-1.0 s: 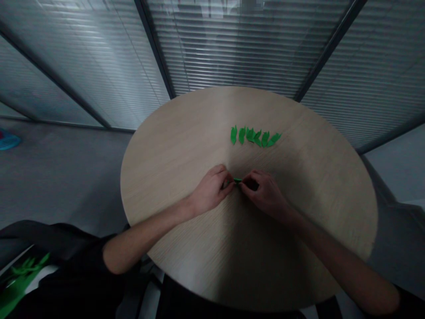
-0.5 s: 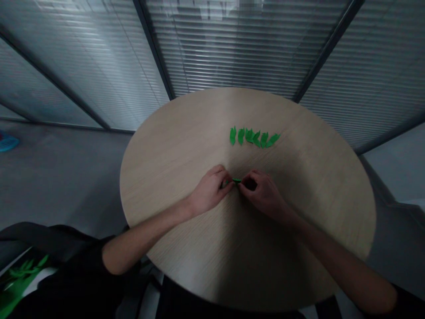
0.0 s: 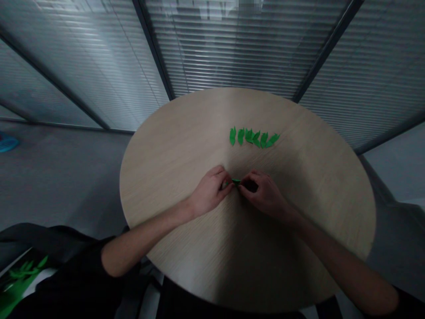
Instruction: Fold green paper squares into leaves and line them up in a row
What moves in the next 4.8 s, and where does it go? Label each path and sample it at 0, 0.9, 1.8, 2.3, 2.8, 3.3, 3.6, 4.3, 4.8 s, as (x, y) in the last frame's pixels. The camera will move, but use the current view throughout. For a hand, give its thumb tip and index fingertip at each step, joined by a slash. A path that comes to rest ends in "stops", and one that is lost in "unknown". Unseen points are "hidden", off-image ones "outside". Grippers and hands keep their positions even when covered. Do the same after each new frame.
left hand: (232, 184)/(230, 187) (235, 186)/(232, 191) (233, 183)/(230, 187) (232, 182)/(229, 187) (233, 183)/(229, 186) (232, 183)/(229, 179) (230, 182)/(229, 178) (231, 182)/(230, 176) (229, 181)/(231, 180)
right hand: (241, 185)/(241, 187) (240, 186)/(240, 188) (240, 184)/(243, 188) (241, 185)/(243, 188) (240, 185)/(244, 187) (241, 185)/(242, 179) stops

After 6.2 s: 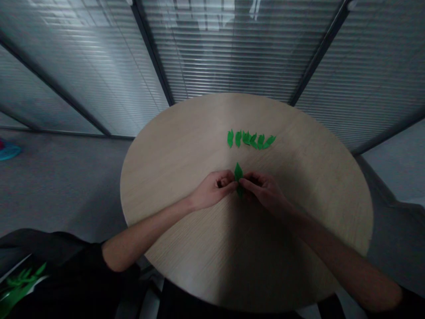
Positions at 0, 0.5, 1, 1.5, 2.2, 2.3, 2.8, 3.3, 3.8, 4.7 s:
left hand: (240, 184)/(233, 189) (241, 179)/(236, 183) (247, 177)/(237, 182) (247, 178)/(241, 180) (242, 174)/(237, 174) (243, 174)/(237, 174) (242, 175)/(236, 173) (242, 175)/(237, 175) (241, 175)/(238, 178) (242, 177)/(238, 181)
right hand: (237, 180)/(239, 185) (242, 175)/(241, 181) (244, 176)/(243, 180) (246, 177)/(244, 181) (244, 176)/(243, 179) (244, 176)/(243, 180) (244, 176)/(241, 179) (244, 175)/(242, 178) (245, 176)/(243, 178) (245, 176)/(247, 175)

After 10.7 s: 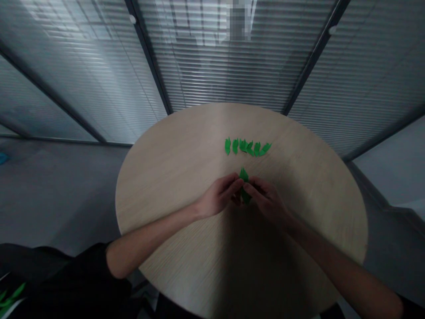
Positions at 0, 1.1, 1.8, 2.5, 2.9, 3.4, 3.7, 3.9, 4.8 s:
left hand: (247, 181)/(241, 192) (245, 183)/(241, 194) (244, 181)/(240, 190) (245, 182)/(240, 190) (245, 185)/(239, 189) (245, 183)/(238, 193) (244, 183)/(239, 192) (244, 184)/(240, 195) (252, 197)/(249, 205)

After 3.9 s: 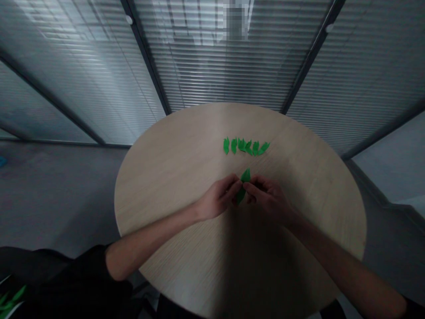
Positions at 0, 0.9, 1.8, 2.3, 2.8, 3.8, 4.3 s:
green folded paper leaf: (243, 184) (246, 182) (245, 183) (245, 184) (246, 183) (241, 195) (245, 184)
left hand: (243, 183)/(239, 194) (251, 196)/(249, 204) (251, 197)/(248, 203) (252, 198)/(245, 207) (253, 198)/(245, 199) (246, 180)/(238, 185) (247, 181)/(241, 184)
right hand: (243, 184)/(248, 192) (244, 182)/(248, 193) (243, 183)/(248, 194) (243, 182)/(249, 193) (244, 182)/(251, 192) (238, 193)/(242, 200) (244, 180)/(247, 190)

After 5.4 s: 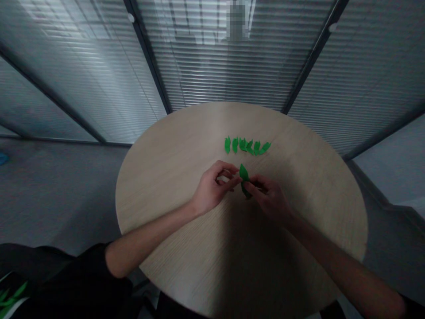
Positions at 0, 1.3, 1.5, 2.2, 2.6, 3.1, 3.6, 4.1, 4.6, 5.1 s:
left hand: (242, 178)/(236, 172) (238, 181)/(239, 169) (238, 183)/(243, 169) (242, 181)/(239, 178) (237, 187)/(243, 186) (241, 187)/(244, 180) (240, 182)/(239, 182) (239, 186)/(244, 185) (241, 185)/(242, 185) (241, 184)/(242, 180)

